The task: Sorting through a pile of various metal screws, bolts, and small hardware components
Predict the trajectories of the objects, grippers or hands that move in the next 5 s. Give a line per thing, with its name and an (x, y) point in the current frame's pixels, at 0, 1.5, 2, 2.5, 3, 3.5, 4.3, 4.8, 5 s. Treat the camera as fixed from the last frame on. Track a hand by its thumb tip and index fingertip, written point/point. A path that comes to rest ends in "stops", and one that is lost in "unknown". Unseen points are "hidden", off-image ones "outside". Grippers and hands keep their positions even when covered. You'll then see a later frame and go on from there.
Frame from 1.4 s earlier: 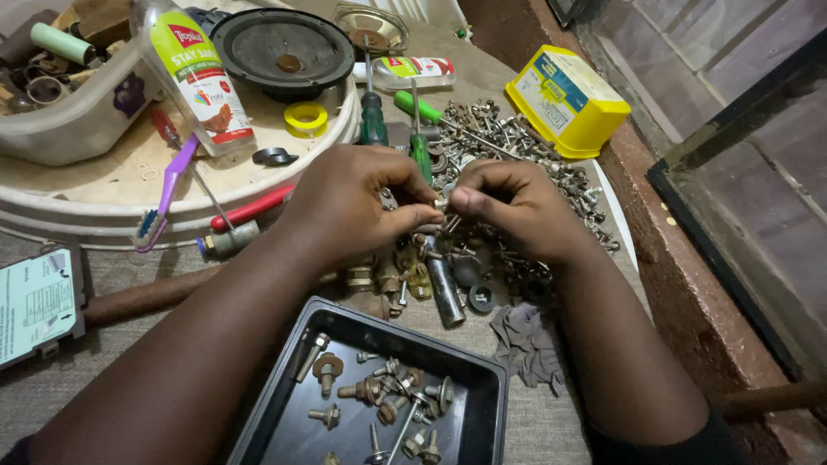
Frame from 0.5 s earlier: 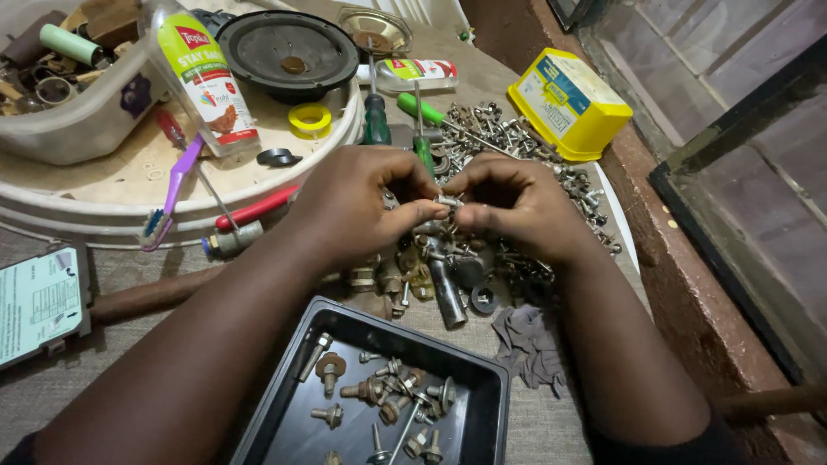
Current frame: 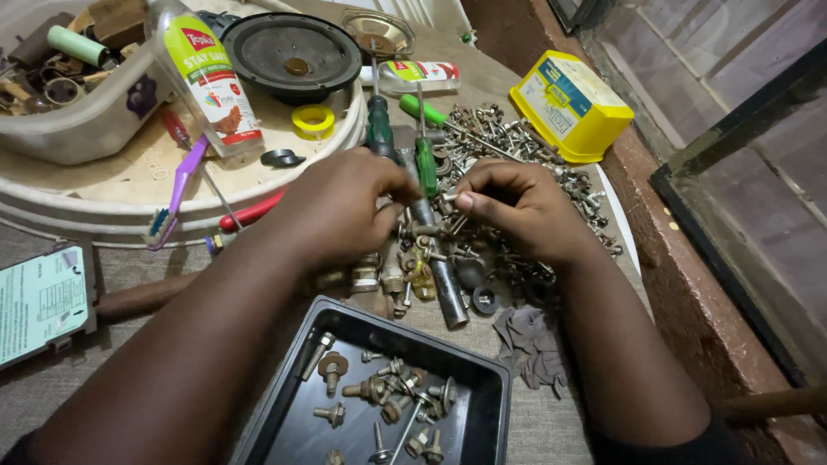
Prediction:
small silver bolt: (450, 196) (451, 189) (450, 189) (451, 193) (448, 183) (449, 179) (440, 180) stops
left hand: (400, 211)/(408, 204) (444, 198)/(446, 184) (440, 200)/(449, 183) (441, 201)/(444, 189) (446, 163)/(440, 197) (435, 182)/(436, 179) (436, 154)/(409, 213) stops
right hand: (458, 200)/(454, 206) (458, 185)/(457, 205) (457, 188)/(452, 198) (450, 206)/(453, 184) (454, 192)/(461, 181) (452, 185)/(458, 170) (460, 167)/(444, 195) (446, 192)/(449, 180) (442, 192)/(439, 192)

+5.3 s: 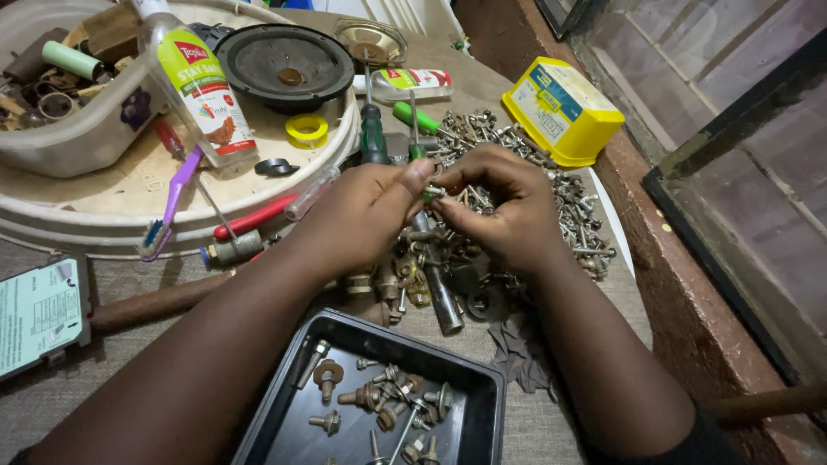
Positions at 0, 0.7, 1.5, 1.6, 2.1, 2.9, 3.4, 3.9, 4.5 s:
small silver bolt: (434, 191) (427, 191) (425, 187) (423, 185) (410, 164) (389, 139) (389, 143) (394, 146) (395, 148)
left hand: (422, 162)/(396, 224) (417, 159)/(394, 228) (421, 159)/(403, 223) (408, 149)/(398, 223) (399, 137)/(399, 199) (368, 115)/(389, 169) (372, 117)/(386, 171) (378, 118)/(391, 174) (382, 119)/(392, 177)
right hand: (434, 200)/(441, 183) (435, 202)/(438, 182) (431, 197)/(439, 183) (433, 196)/(441, 179) (521, 130)/(523, 130) (439, 222)/(450, 217) (455, 231)/(455, 223) (448, 231)/(439, 223) (456, 236)/(458, 228)

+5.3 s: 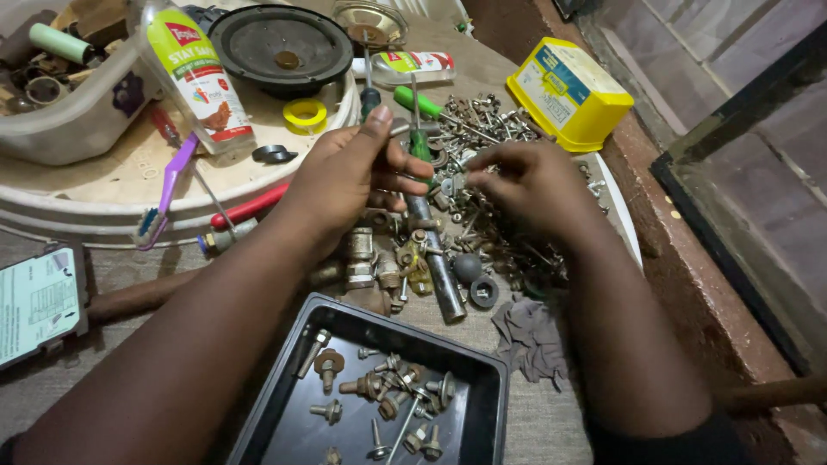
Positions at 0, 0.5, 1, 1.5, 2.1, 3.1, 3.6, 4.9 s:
small silver bolt: (399, 129) (417, 141) (433, 151) (409, 138) (418, 155) (427, 184) (426, 187) (411, 186)
flat silver washer: (448, 187) (448, 187) (448, 187) (448, 187) hidden (439, 186) (437, 182) (453, 228)
left hand: (385, 108)/(401, 163) (394, 127)/(413, 159) (438, 172)/(436, 154) (417, 155)/(417, 141) (421, 173)/(424, 158) (421, 196)/(433, 182) (420, 197)/(430, 186) (406, 192)/(413, 179)
right hand: (465, 185)/(464, 173) (461, 175)/(460, 158) (444, 167)/(444, 153) (469, 158)/(466, 144) (454, 196)/(446, 185) (436, 177)/(430, 180) (433, 168)/(428, 172) (509, 156)/(509, 147)

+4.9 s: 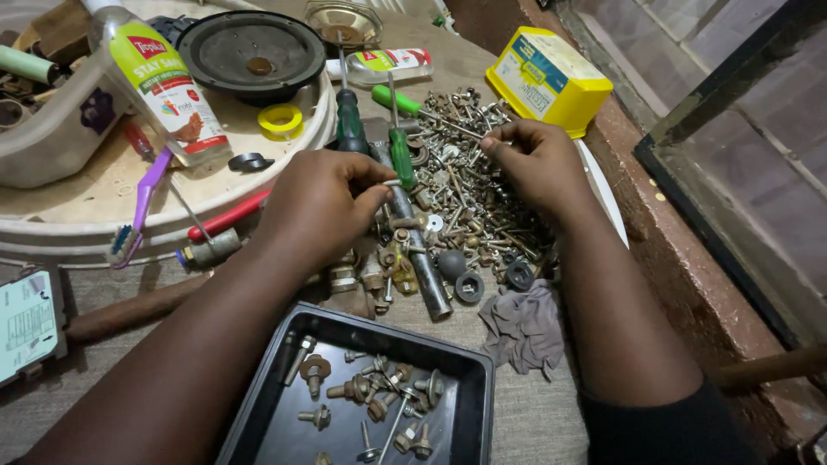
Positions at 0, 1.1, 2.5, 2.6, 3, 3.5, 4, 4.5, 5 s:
small silver bolt: (390, 183) (392, 183) (393, 186) (393, 186) (394, 186) (395, 181) (385, 166) (370, 162) (386, 159)
left hand: (385, 190)/(392, 177) (385, 193)/(392, 178) (386, 194)/(396, 179) (386, 194)/(395, 179) (388, 193)/(398, 178) (387, 189)/(400, 171) (377, 176)/(391, 157) (363, 171)/(384, 147) (398, 176)/(399, 155)
right hand: (488, 147)/(488, 139) (480, 217)/(473, 198) (518, 114)/(508, 127) (513, 121)/(509, 133) (494, 137)/(492, 140) (459, 225)/(445, 204) (445, 199)/(427, 186) (441, 212)/(436, 205) (400, 200)/(400, 169)

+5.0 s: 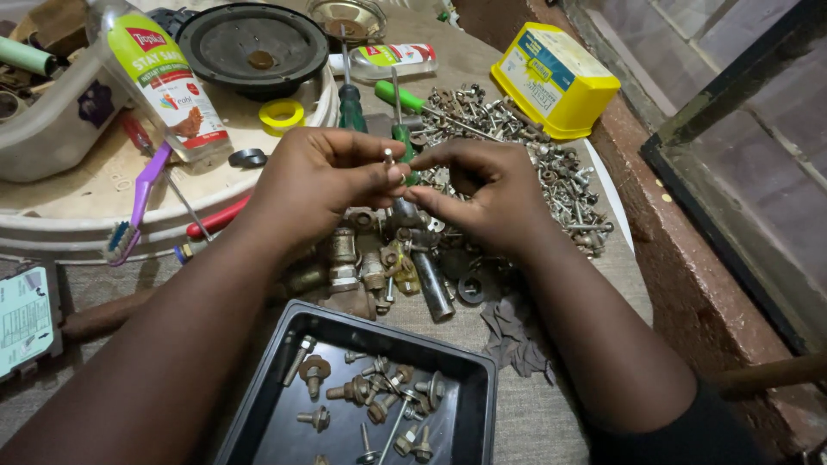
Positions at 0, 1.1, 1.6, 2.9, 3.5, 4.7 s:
small silver bolt: (389, 158) (407, 177) (405, 174) (409, 174) (411, 172) (408, 166)
left hand: (401, 175)/(402, 153) (403, 200)/(413, 176) (401, 194)/(411, 172) (398, 187)/(407, 169) (396, 180)/(405, 168) (397, 170)/(412, 169)
right hand: (403, 199)/(403, 168) (508, 130)/(482, 150) (491, 190)/(468, 169) (422, 244)/(403, 231) (422, 222)/(421, 205) (419, 164)/(407, 150)

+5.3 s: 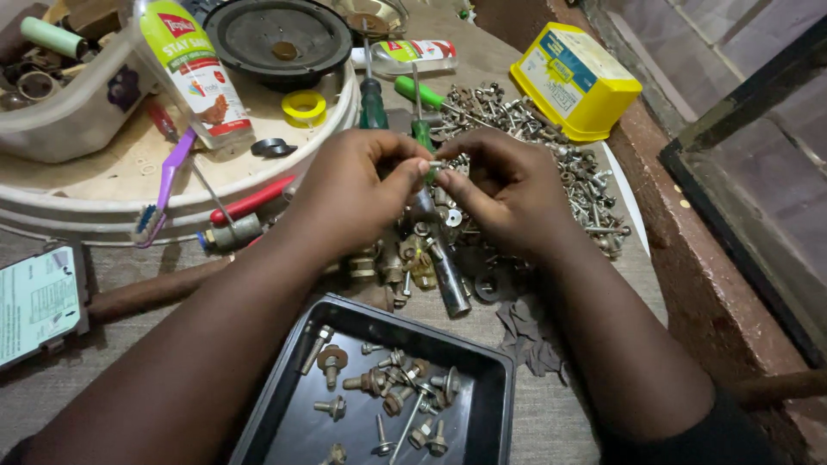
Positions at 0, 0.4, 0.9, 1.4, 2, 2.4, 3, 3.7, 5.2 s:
small hex nut: (443, 165) (443, 165) (442, 164) (441, 164) (486, 172) (466, 155) (445, 155) (442, 156) hidden
right hand: (437, 178)/(435, 160) (452, 155)/(450, 194) (438, 165)/(443, 178) (436, 182)/(442, 137) (483, 181)/(472, 156) (473, 160)/(477, 133) (452, 169)/(456, 146) (448, 150)/(451, 120) (449, 151)/(437, 162)

